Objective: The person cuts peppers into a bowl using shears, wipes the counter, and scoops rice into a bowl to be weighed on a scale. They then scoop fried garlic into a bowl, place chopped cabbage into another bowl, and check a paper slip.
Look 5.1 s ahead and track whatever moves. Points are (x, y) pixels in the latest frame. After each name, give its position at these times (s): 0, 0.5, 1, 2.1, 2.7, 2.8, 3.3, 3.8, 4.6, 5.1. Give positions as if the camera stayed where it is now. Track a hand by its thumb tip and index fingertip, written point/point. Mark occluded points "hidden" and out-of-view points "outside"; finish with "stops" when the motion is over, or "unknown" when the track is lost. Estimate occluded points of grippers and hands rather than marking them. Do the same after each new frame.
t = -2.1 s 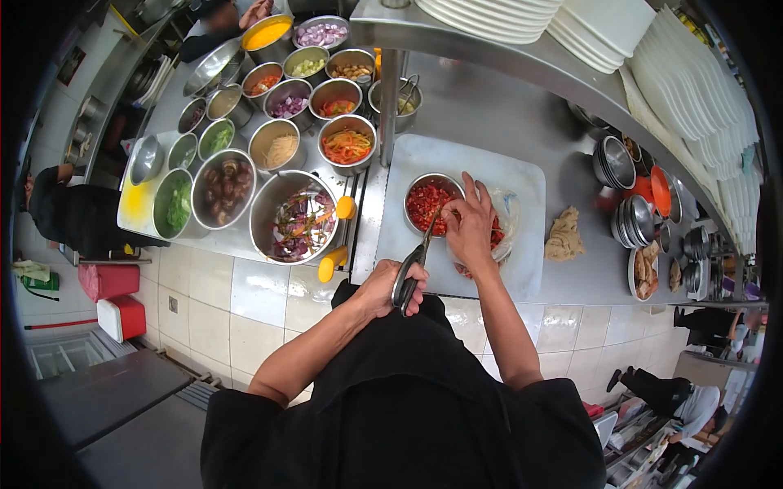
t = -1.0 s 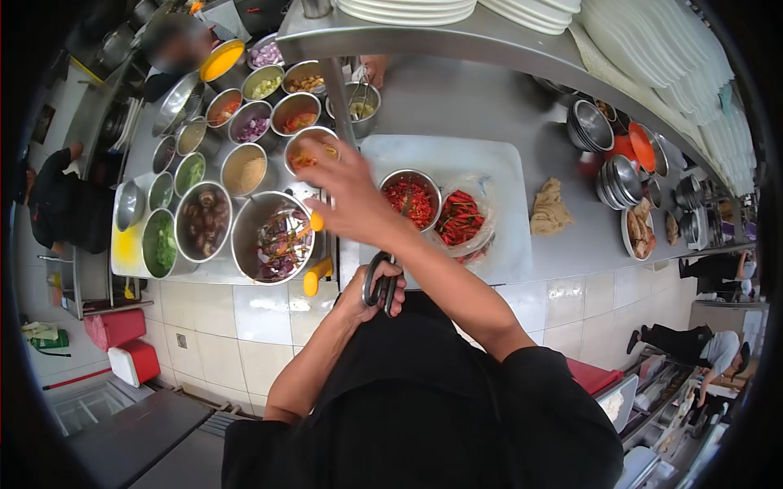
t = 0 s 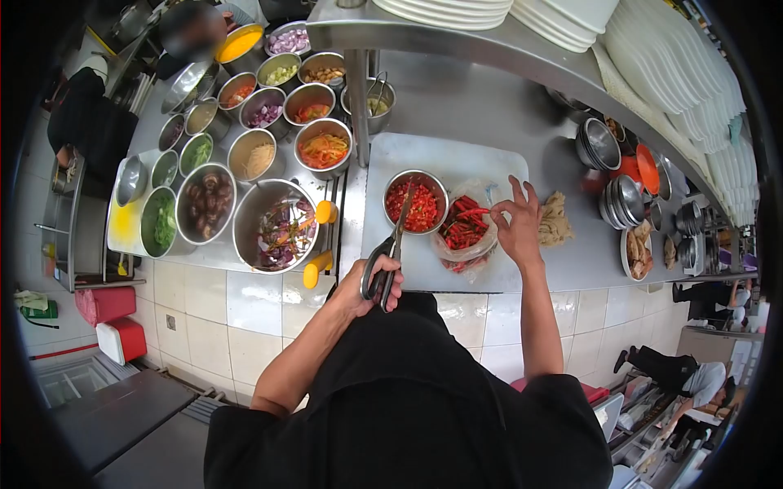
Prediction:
red chili pepper: (472, 213) (426, 204) (429, 207) stops
left hand: (394, 258)/(398, 273) (390, 260)/(411, 285) (397, 258)/(415, 284) (400, 256)/(407, 278) (402, 261)/(411, 282) (404, 261)/(414, 283) (400, 260)/(414, 284) (403, 260)/(411, 284) (409, 261)/(413, 282) (411, 260)/(413, 285)
right hand: (496, 215)/(494, 212) (449, 205)/(449, 201) (450, 208)/(449, 205) (445, 209)/(445, 206) (441, 209)/(441, 206) (439, 209)/(439, 206) (437, 207)/(437, 204) stops

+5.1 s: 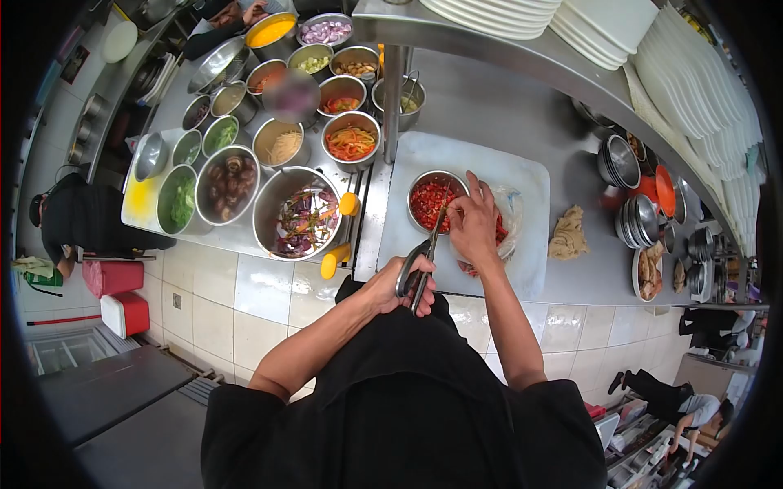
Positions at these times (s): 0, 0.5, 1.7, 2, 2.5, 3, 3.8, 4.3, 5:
black-handled kitchen shears: (425, 251) (415, 250) (411, 249) (410, 249) (408, 250) (412, 249) (416, 249) (416, 245) (419, 242)
red chili pepper: hidden hidden hidden hidden (493, 219) (500, 219) (446, 205) stops
left hand: (431, 259)/(431, 284) (424, 262)/(422, 278) (414, 261)/(415, 274) (414, 262)/(414, 274) (413, 262)/(414, 275) (414, 259)/(417, 274) (418, 257)/(425, 281) (417, 251)/(426, 279) (423, 255)/(428, 278)
right hand: (455, 210)/(455, 206) (458, 198)/(459, 196) (489, 210)/(487, 205) (480, 207)/(479, 200) (504, 218)/(504, 217) (513, 219)/(512, 215) (462, 206)/(462, 201) (460, 202)/(460, 196) (450, 202)/(451, 198)

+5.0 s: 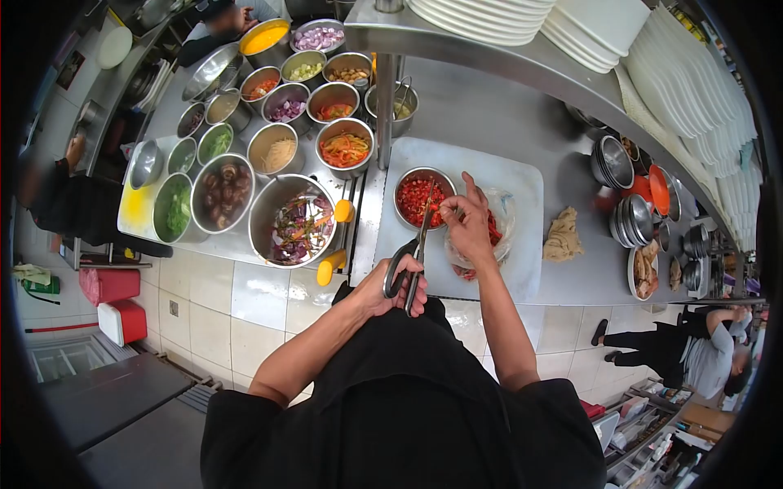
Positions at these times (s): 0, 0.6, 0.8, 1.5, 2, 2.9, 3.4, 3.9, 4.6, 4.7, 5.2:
black-handled kitchen shears: (414, 248) (412, 250) (412, 253) (412, 253) (412, 257) (373, 257) (401, 236) stops
left hand: (418, 260)/(423, 283) (418, 260)/(422, 285) (419, 262)/(418, 281) (418, 262)/(421, 285) (422, 270)/(418, 283) (382, 275)/(371, 288) (405, 250)/(391, 246) (410, 283)/(400, 262) (517, 313)/(510, 307) (549, 317)/(542, 311) (563, 330)/(555, 324)
right hand: (444, 207)/(444, 203) (442, 205)/(443, 203) (441, 206)/(442, 204) (442, 205)/(442, 202) (444, 205)/(445, 203) (460, 203)/(462, 202) (435, 211)/(438, 208) (312, 217)/(311, 190) (560, 250)/(567, 240) (556, 248)/(562, 240) (553, 259)/(552, 261)

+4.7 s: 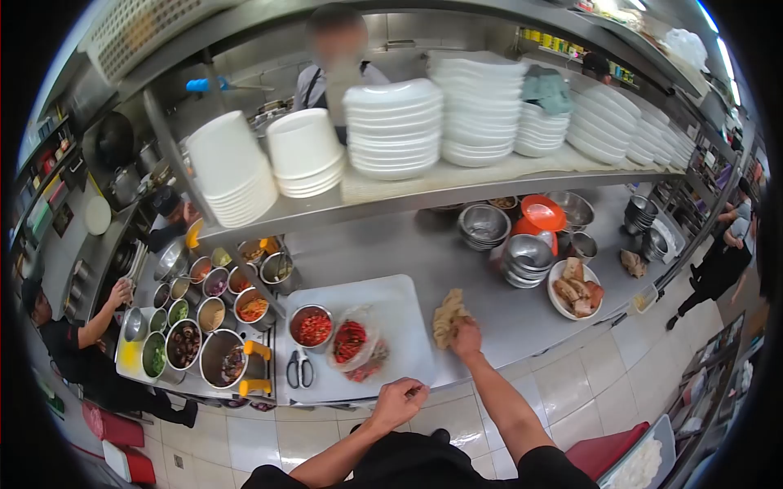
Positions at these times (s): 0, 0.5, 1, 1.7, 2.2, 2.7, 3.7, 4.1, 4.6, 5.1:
crumpled tan rag: (449, 318) (457, 323) (466, 327) stops
left hand: (426, 386)/(421, 384) (478, 393)/(470, 392) (584, 307)/(578, 307) (654, 288)/(648, 286) (649, 266)/(642, 266) (635, 261)/(630, 254) (620, 265)/(614, 258) stops
right hand: (451, 328)/(454, 318) (456, 338)/(460, 340) (562, 350)/(561, 347) (629, 357)/(630, 359) (635, 273)/(636, 258) (635, 272)/(631, 267) (641, 277)/(638, 272) (646, 272)/(644, 270) (664, 243)/(660, 236) (649, 212)/(648, 213)

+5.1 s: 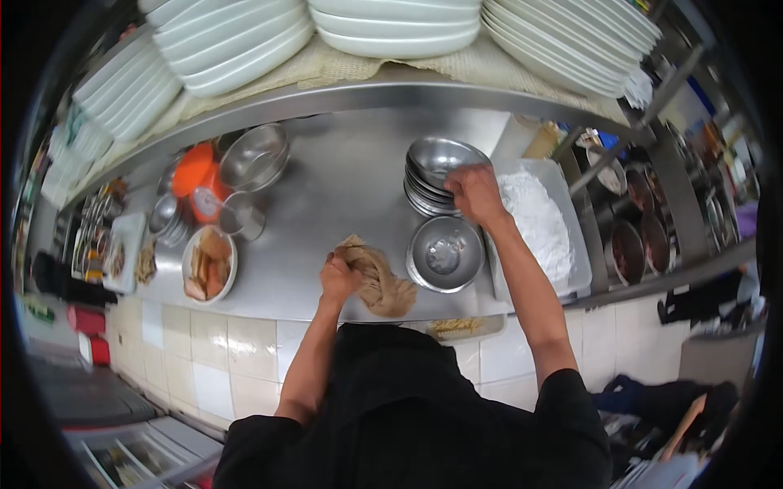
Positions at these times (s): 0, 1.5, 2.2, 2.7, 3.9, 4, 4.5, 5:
steel mixing bowl: (448, 165) outside outside outside outside outside outside outside
left hand: (356, 261)/(343, 245) outside outside outside/(280, 488) outside outside/(356, 487) outside outside/(333, 488)
right hand: (451, 184)/(449, 184) outside outside outside outside outside outside outside

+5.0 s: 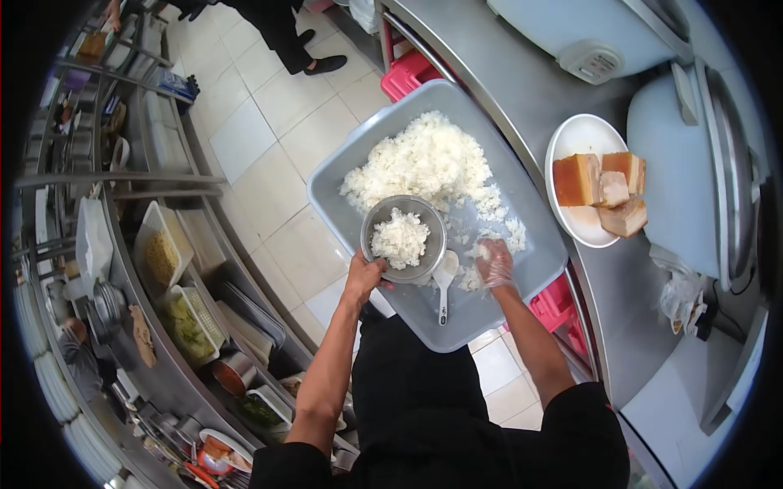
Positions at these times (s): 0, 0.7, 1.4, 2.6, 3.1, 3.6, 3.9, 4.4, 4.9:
steel mixing bowl: (403, 238) (419, 265) (201, 452) (197, 479) (197, 478) (197, 482) (219, 450) (219, 379) (241, 348)
portion of white rice: (400, 238) (420, 261) (207, 435) (198, 469) (198, 469) (199, 468) (221, 445) (231, 363) (252, 334)
left hand: (386, 261)/(380, 241) (400, 285)/(393, 257) (228, 453)/(222, 441) (206, 480)/(211, 470) (207, 477)/(209, 468) (216, 482)/(215, 473) (239, 451)/(241, 442) (251, 389)/(252, 373) (267, 356)/(275, 354)
right hand: (478, 257)/(478, 238) (450, 248)/(448, 232) (478, 242)/(479, 229) (441, 292)/(441, 288) (449, 264)/(444, 269) (208, 417)/(191, 404) (232, 466)/(210, 453) (288, 428)/(274, 404) (333, 426)/(319, 395)

